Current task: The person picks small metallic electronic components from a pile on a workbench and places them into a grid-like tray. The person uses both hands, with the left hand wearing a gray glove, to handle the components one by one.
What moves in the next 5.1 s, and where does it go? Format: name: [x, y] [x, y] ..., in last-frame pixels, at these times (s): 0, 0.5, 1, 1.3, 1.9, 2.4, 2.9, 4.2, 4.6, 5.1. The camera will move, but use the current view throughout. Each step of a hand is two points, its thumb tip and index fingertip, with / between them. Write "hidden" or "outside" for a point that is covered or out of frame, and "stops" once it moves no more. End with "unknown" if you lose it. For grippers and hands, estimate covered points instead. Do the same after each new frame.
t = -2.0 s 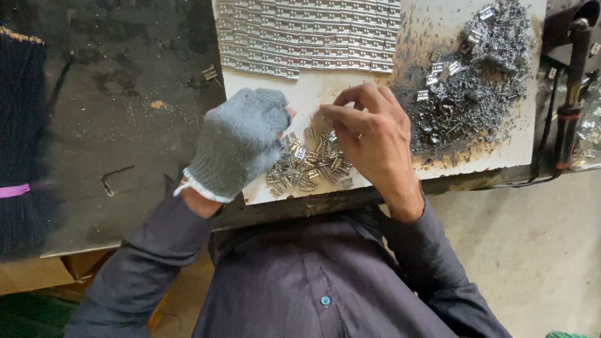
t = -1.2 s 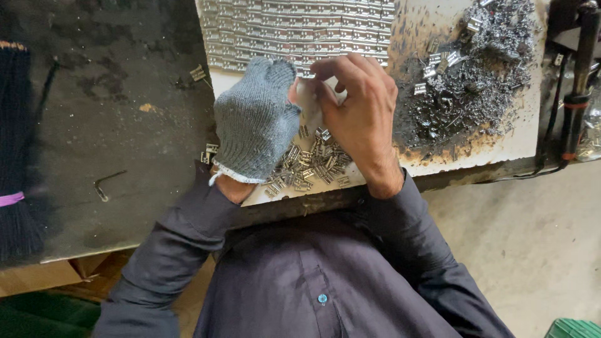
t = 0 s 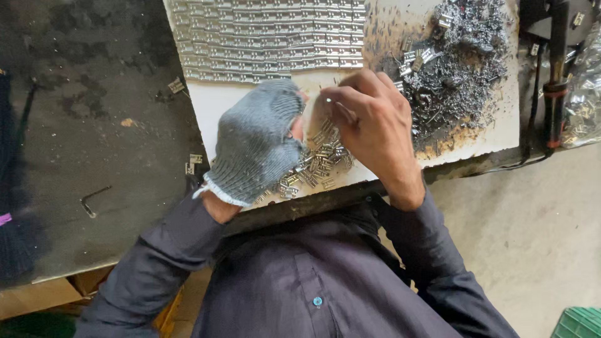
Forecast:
small metal clip: [302, 95] [305, 77] [300, 77] [302, 76] [309, 73] [309, 73] hidden hidden hidden hidden
small metal clip: hidden hidden hidden hidden hidden hidden hidden hidden [338, 111] [346, 97]
left hand: [306, 118]/[306, 100] [305, 94]/[301, 81] [296, 100]/[294, 70] [296, 93]/[291, 79] [302, 114]/[298, 100] [318, 107]/[314, 102] [335, 107]/[326, 102] [318, 142]/[322, 132] [341, 119]/[333, 106] [351, 109]/[344, 91]
right hand: [334, 103]/[324, 94] [321, 89]/[314, 75] [315, 82]/[322, 51] [316, 81]/[322, 50] [345, 109]/[348, 108] [346, 114]/[342, 109] [352, 112]/[347, 97] [350, 134]/[347, 133] [357, 110]/[361, 103] [365, 102]/[363, 88]

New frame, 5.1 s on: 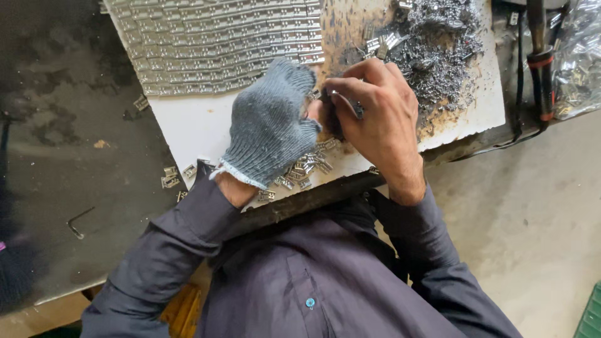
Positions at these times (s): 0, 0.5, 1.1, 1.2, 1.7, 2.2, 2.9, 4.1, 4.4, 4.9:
small metal clip: [315, 93] [318, 70] [320, 66] [320, 66] [320, 66] [320, 66] [320, 66] [320, 66] hidden hidden
small metal clip: hidden hidden hidden [281, 121] [188, 120] [170, 97] [173, 93] hidden hidden hidden
small metal clip: hidden hidden hidden hidden hidden hidden [210, 163] [211, 97] [203, 95] [206, 96]
left hand: [318, 105]/[308, 88] [318, 78]/[307, 68] [286, 137]/[293, 126] [265, 129]/[269, 119] [190, 124]/[180, 121] [174, 99]/[153, 86] [201, 167]/[191, 158] [196, 111]/[187, 89] [188, 108]/[181, 90] [210, 151]/[205, 146]
right hand: [334, 95]/[329, 82] [326, 76]/[328, 51] [327, 126]/[330, 118] [290, 119]/[288, 105] [225, 120]/[216, 114] [205, 98]/[197, 93] [283, 123]/[286, 118] [225, 103]/[218, 93] [219, 104]/[216, 91] [237, 140]/[228, 135]

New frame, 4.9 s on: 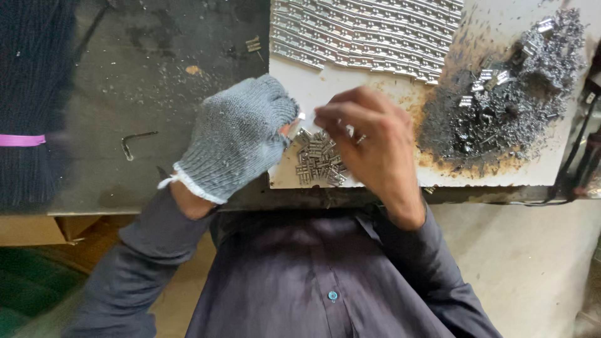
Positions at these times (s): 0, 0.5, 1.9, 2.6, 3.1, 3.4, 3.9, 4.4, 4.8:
small metal clip: [300, 118] [326, 86] hidden hidden hidden hidden hidden hidden hidden
small metal clip: hidden hidden hidden [358, 139] [357, 135] [360, 125] [362, 129] [368, 145] [360, 145]
left hand: [294, 119]/[290, 113] [314, 99]/[317, 87] [331, 103]/[337, 96] [294, 141]/[294, 128] [335, 109]/[334, 105] [360, 138]/[367, 109] [365, 136]/[370, 115] [373, 150]/[383, 132] [358, 151]/[367, 130]
right hand: [325, 117]/[317, 110] [347, 94]/[346, 81] [365, 101]/[367, 94] [365, 150]/[366, 133] [371, 139]/[359, 128] [375, 130]/[372, 120] [374, 124]/[382, 117] [374, 132]/[369, 125] [369, 148]/[366, 130]

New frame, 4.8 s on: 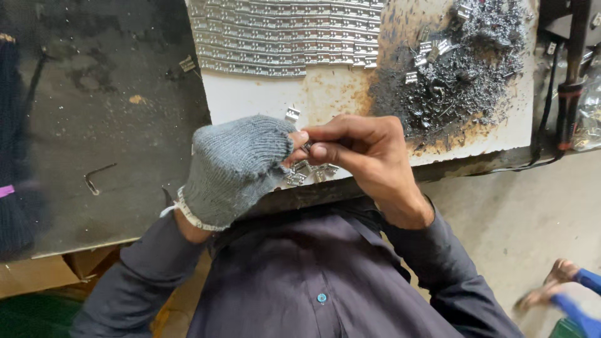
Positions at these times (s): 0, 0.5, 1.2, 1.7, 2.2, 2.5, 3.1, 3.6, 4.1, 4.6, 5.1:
small metal clip: [308, 147] [309, 94] [317, 85] [312, 75] hidden hidden hidden hidden hidden hidden hidden
small metal clip: hidden hidden hidden hidden [245, 110] [209, 96] [208, 71] [209, 72] hidden hidden hidden
small metal clip: hidden hidden hidden hidden hidden hidden hidden hidden hidden [246, 97] [246, 84]
left hand: [303, 154]/[304, 132] [311, 100]/[293, 106] [319, 96]/[307, 89] [312, 92]/[304, 76] [259, 109]/[256, 102] [213, 113]/[210, 90] [208, 75]/[187, 54] [216, 118]/[212, 108] [244, 117]/[243, 102] [241, 115]/[239, 96] [240, 98]/[233, 73]
right hand: [321, 149]/[314, 132] [334, 108]/[344, 98] [335, 95]/[330, 88] [333, 92]/[331, 76] [296, 117]/[288, 111] [260, 109]/[250, 100] [233, 77]/[233, 71] [264, 130]/[257, 120] [272, 109]/[271, 106] [279, 106]/[269, 98] [270, 95]/[255, 78]

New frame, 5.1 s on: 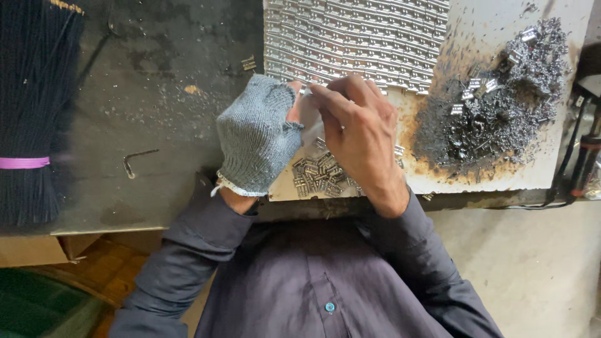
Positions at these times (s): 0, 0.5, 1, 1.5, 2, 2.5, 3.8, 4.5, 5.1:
left hand: [296, 103]/[297, 79] [296, 99]/[296, 82] [306, 139]/[314, 130] [315, 138]/[316, 122] [316, 119]/[317, 108] [311, 111]/[316, 92] [289, 91]/[266, 79] [304, 166]/[305, 155] [326, 140]/[340, 122]
right hand: [323, 105]/[314, 87] [317, 102]/[312, 89] [338, 133]/[334, 130] [340, 119]/[342, 111] [353, 124]/[348, 113] [336, 112]/[336, 105] [307, 96]/[312, 89] [338, 157]/[337, 150] [360, 140]/[356, 130]

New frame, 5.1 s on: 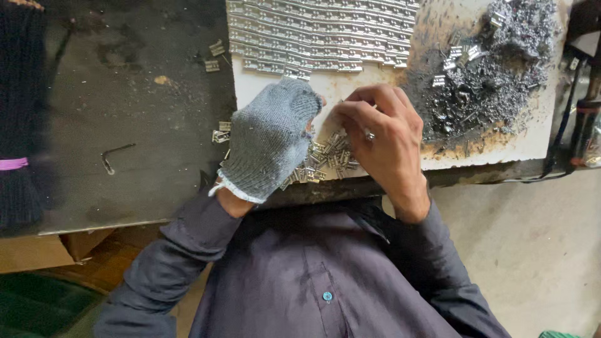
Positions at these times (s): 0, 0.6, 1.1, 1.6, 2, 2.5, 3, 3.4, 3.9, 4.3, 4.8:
small metal clip: hidden [335, 112] [317, 107] [320, 105] [317, 85] [312, 79] [287, 72] stops
left hand: [307, 120]/[320, 100] [329, 111]/[332, 107] [313, 121]/[310, 113] [312, 113]/[311, 109] [314, 95]/[309, 85] [310, 85]/[306, 71] [231, 66]/[193, 12] [254, 76]/[209, 19] [271, 73]/[211, 19] [271, 74]/[215, 29] [270, 75]/[217, 30]
right hand: [345, 119]/[340, 107] [340, 123]/[341, 114] [345, 108]/[348, 95] [354, 100]/[353, 89] [335, 94]/[342, 89] [322, 87]/[333, 79] [318, 86]/[324, 70] [302, 86]/[299, 75] [303, 82]/[300, 66] [321, 88]/[317, 74] [309, 83]/[318, 64]

